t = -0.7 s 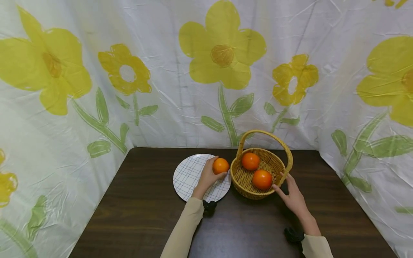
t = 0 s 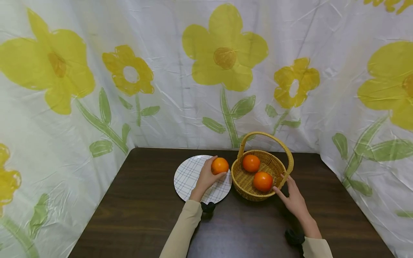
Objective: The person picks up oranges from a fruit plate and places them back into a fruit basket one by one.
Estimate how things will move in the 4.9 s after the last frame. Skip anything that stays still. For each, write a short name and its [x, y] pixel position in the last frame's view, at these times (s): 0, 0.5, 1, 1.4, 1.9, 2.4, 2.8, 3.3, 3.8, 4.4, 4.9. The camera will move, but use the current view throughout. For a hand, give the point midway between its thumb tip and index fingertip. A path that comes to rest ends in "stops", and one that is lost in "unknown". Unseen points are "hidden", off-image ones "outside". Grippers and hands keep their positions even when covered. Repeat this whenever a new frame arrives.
orange: [219, 166] [222, 164] [227, 164] [231, 165] [235, 166] [240, 168] [243, 171] [244, 172] [245, 176] stops
left hand: [219, 164] [222, 162] [227, 163] [231, 163] [235, 165] [239, 168] [242, 170] [244, 172] stops

